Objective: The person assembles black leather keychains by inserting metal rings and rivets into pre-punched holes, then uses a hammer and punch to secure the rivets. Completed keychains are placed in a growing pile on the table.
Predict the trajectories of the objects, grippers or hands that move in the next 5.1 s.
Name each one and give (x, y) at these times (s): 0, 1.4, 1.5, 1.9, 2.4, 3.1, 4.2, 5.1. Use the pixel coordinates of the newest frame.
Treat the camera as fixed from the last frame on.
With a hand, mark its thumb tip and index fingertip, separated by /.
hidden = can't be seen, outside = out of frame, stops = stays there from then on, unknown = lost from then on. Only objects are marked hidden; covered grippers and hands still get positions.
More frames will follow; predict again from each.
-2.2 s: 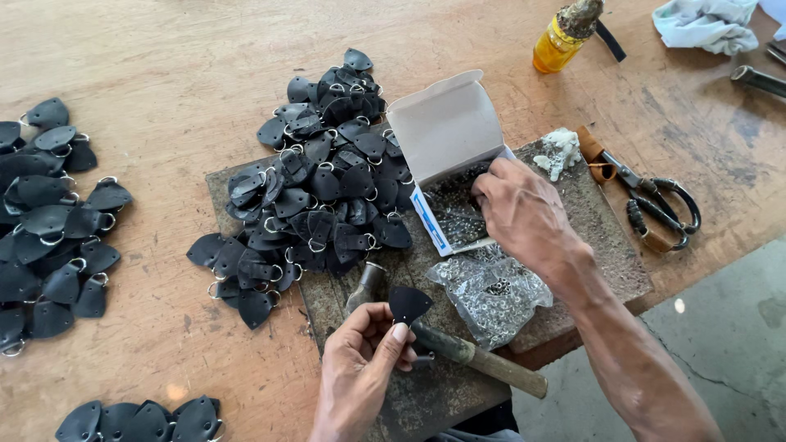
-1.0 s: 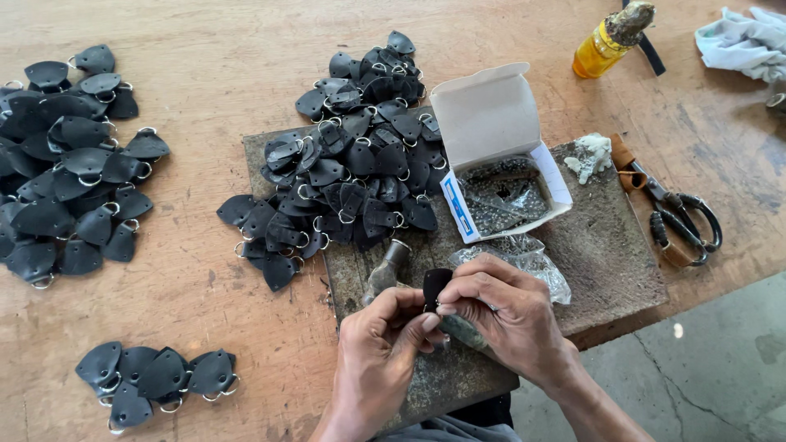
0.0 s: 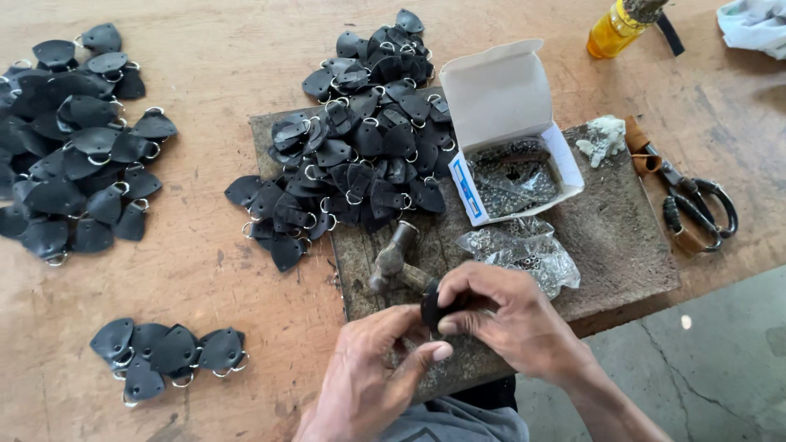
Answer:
black leather keychain with ring: (432, 308) (409, 351) (408, 351) (417, 374) (419, 383) (424, 391) stops
ball-peen hammer: (457, 302) (457, 302) (457, 302) (457, 302) (457, 302) (469, 285) (522, 343) (464, 295)
metal punch rod: hidden (378, 319) (378, 322) (401, 346) (403, 355) (421, 370) (423, 363) (423, 353)
left hand: (441, 342)/(426, 324) (394, 335)/(389, 323) (394, 336)/(389, 324) (411, 359)/(406, 348) (416, 369)/(410, 359) (424, 372)/(418, 360) (425, 363)/(424, 351) (412, 372)/(408, 360)
right hand: (441, 325)/(446, 305) (416, 398)/(411, 374) (415, 396)/(411, 373) (428, 395)/(425, 389) (433, 395)/(426, 391) (417, 264)/(433, 244) (517, 376)/(509, 352) (425, 282)/(421, 245)

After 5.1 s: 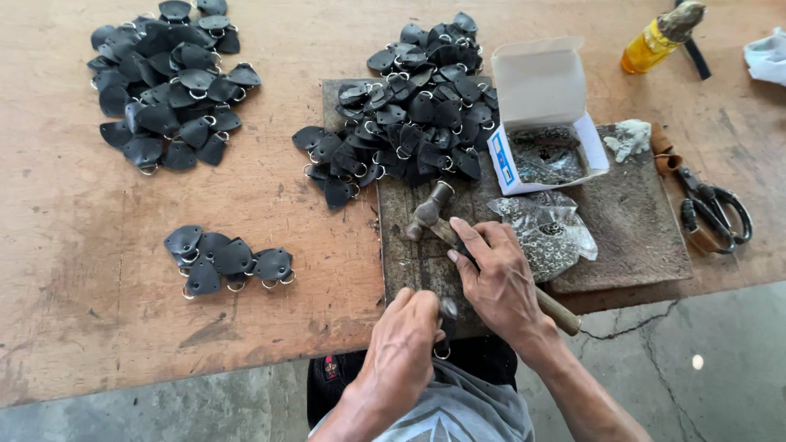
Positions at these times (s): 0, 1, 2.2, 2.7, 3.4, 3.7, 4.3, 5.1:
black leather keychain with ring: (442, 344) (397, 285) (158, 304) (158, 304) hidden hidden hidden hidden
black leather keychain with ring: hidden hidden hidden hidden hidden (488, 243) (496, 270) (495, 271)
metal punch rod: (446, 313) (368, 321) (349, 259) (419, 221) (394, 212) stops
left hand: (431, 334)/(431, 318) (399, 310)/(376, 314) (355, 273)/(354, 266) (414, 223)/(414, 192) (469, 199)/(475, 193) (487, 253)/(482, 243) (480, 274)/(484, 260) (480, 271)/(488, 260)
right hand: (453, 253)/(455, 217) (411, 298)/(408, 277) (408, 323)/(401, 307) (463, 290)/(458, 276) (547, 268)/(546, 255) (537, 277)/(544, 270) (548, 282)/(555, 280) (502, 272)/(512, 236)

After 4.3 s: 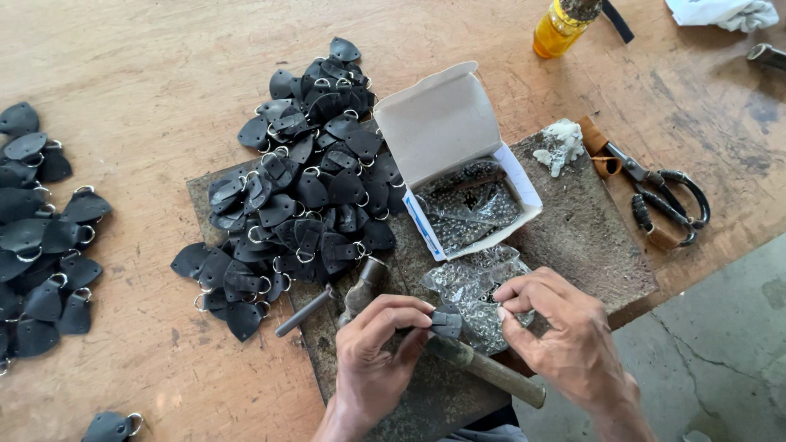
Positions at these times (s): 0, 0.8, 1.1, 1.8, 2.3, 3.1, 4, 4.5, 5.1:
black leather keychain with ring: (445, 324) (440, 334) (436, 332) (434, 315) (426, 305) (413, 280) (421, 286) (419, 284) (438, 297)
left hand: (429, 331)/(428, 319) (427, 332)/(429, 325) (422, 330)/(424, 318) (424, 327)/(421, 312) (413, 320)/(415, 305) (407, 309)/(411, 294) (417, 315)/(422, 302) (416, 311)/(416, 296) (429, 324)/(426, 308)
right hand: (504, 314)/(511, 312) (449, 330)/(448, 293) (443, 338)/(432, 299) (486, 201)/(479, 196) (484, 194)/(483, 196) (420, 297)/(416, 289) (427, 304)/(424, 294) (423, 302)/(426, 294) (444, 319)/(439, 313)

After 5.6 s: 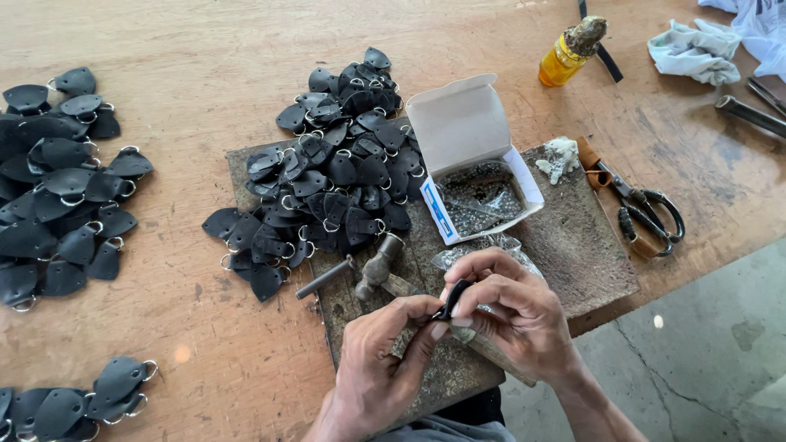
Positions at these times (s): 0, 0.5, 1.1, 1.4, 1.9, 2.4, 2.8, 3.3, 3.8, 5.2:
black leather keychain with ring: (453, 298) (455, 312) (420, 348) (414, 354) (399, 359) (404, 367) (392, 371) (392, 372) (398, 369) (401, 383)
metal punch rod: (324, 277) (324, 277) (324, 277) (324, 277) (324, 282) (367, 358) (364, 305) (350, 325) stops
left hand: (444, 327)/(440, 308) (450, 337)/(444, 316) (422, 360)/(408, 355) (375, 340)/(357, 305) (322, 303)/(320, 293) (389, 358)/(381, 350) (360, 318)/(353, 303) (378, 359)/(372, 345) (386, 364)/(381, 360) (401, 399)/(390, 358)
right hand: (455, 318)/(458, 316) (459, 328)/(468, 309) (434, 358)/(430, 332) (421, 355)/(403, 335) (412, 358)/(394, 335) (421, 411)/(417, 387) (406, 394)/(397, 377) (423, 387)/(408, 379) (403, 388)/(409, 373) (522, 201)/(523, 200)

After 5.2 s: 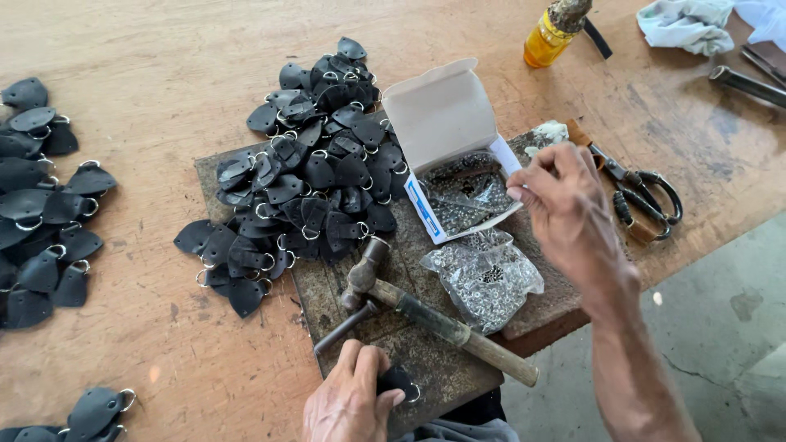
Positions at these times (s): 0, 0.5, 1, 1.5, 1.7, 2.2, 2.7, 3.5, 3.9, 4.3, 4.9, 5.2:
black leather keychain with ring: (397, 383) (403, 384) (399, 329) (395, 310) (396, 303) (386, 295) (394, 309) (402, 309) (407, 316) (407, 322) (387, 325) (398, 375)
left hand: (398, 399)/(384, 359) (406, 391)/(400, 381) (403, 340)/(391, 305) (398, 324)/(385, 300) (397, 318)/(385, 294) (400, 312)/(390, 294) (406, 318)/(403, 291) (415, 323)/(390, 280) (417, 331)/(393, 290) (419, 341)/(404, 305) (411, 336)/(406, 322) (410, 388)/(401, 359)
right hand: (511, 189)/(511, 187) (486, 188)/(481, 190) (476, 191)/(475, 192) (472, 191)/(472, 190) (474, 189)/(471, 189) (466, 259)/(468, 258) (428, 314)/(428, 304) (439, 310)/(433, 305) (433, 313)/(431, 294) (435, 319)/(437, 298) (426, 345)/(419, 296) (407, 389)/(407, 352)

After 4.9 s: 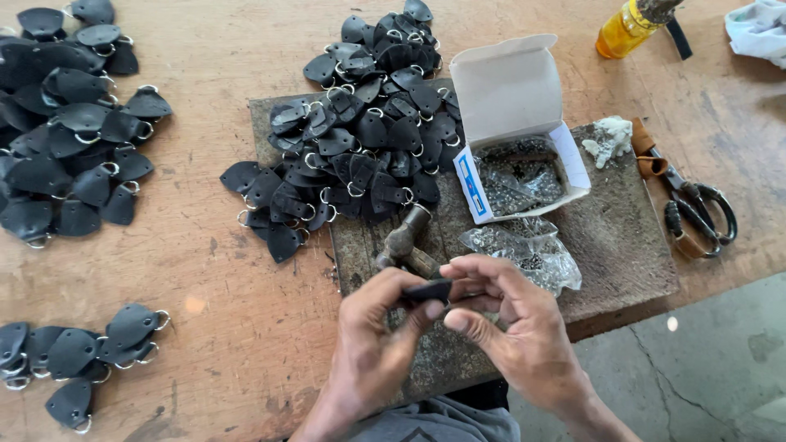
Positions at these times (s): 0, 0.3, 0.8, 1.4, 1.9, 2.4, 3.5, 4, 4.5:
black leather keychain with ring: (426, 292) (435, 343) (416, 349) (420, 349) (418, 361) (420, 369) (426, 395) stops
ball-peen hammer: (464, 298) (464, 298) (464, 298) (464, 298) (464, 298) (464, 298) (485, 284) (548, 384) (528, 397)
metal punch rod: (354, 303) (354, 303) (382, 282) (401, 328) (397, 351) (399, 366) (427, 391) (434, 376) (432, 380)
left hand: (439, 311)/(436, 296) (432, 360)/(429, 330) (388, 299)/(371, 275) (411, 334)/(397, 328) (401, 352)/(399, 345) (410, 354)/(399, 348) (416, 367)/(423, 351) (425, 357)/(427, 338) (425, 351)/(425, 339)
right hand: (457, 320)/(456, 271) (431, 360)/(435, 325) (424, 343)/(424, 322) (423, 386)/(427, 363) (422, 377)/(423, 372) (435, 381)/(425, 375) (458, 254)/(465, 256) (550, 402)/(543, 385) (500, 381)/(504, 365)

